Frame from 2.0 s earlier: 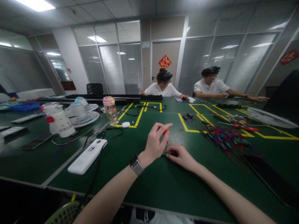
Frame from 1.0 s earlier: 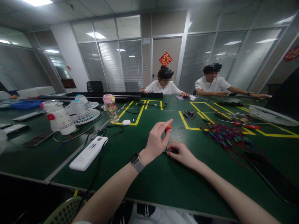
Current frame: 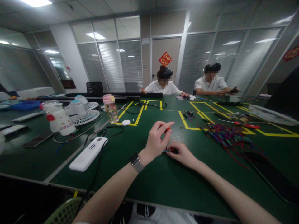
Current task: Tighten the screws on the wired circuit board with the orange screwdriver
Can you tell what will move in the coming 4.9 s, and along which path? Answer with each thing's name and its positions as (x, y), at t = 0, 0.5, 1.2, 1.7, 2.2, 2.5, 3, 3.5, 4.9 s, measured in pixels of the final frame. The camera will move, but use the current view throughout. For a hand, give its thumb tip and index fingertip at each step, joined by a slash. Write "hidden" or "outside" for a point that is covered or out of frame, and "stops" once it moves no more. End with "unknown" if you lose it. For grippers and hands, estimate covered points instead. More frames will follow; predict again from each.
left hand: (170, 130)/(174, 123) (168, 129)/(173, 121) (169, 129)/(172, 122) (166, 128)/(171, 120) (168, 128)/(171, 120) (165, 127)/(171, 118) (168, 128)/(171, 120) (171, 129)/(171, 124) (166, 127)/(170, 119)

